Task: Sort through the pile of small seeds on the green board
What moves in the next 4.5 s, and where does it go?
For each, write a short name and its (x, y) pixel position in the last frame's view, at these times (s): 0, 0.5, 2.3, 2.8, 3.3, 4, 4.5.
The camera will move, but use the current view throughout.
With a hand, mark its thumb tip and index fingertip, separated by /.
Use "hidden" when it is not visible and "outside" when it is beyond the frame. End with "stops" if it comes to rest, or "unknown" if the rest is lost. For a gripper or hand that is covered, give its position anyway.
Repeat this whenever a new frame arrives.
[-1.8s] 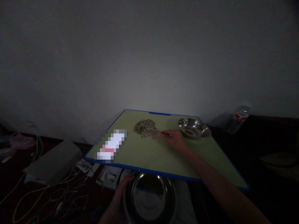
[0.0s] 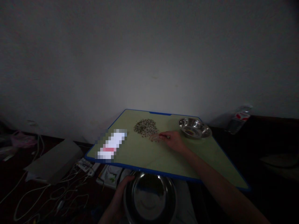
clear plastic protractor-like scraper: (156, 136) (156, 137) (154, 139) (153, 140) stops

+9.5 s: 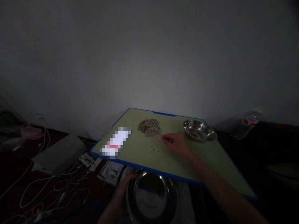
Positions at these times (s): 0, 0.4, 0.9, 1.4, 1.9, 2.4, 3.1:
clear plastic protractor-like scraper: (161, 139) (154, 143) (161, 139) (167, 138) (171, 134) (177, 147) (157, 147)
right hand: (164, 140)/(162, 139) (159, 147)/(156, 145) (166, 144)/(164, 143) (172, 142)/(170, 143) (175, 136)/(175, 138) (180, 147)/(180, 148) (161, 145)/(161, 146)

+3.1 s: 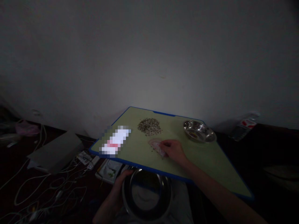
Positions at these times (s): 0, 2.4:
clear plastic protractor-like scraper: (157, 147) (150, 152)
large stainless steel bowl: (147, 192) (138, 189)
left hand: (134, 171)/(138, 175) (125, 167)/(127, 167)
right hand: (161, 144)/(161, 146) (153, 151)/(150, 146)

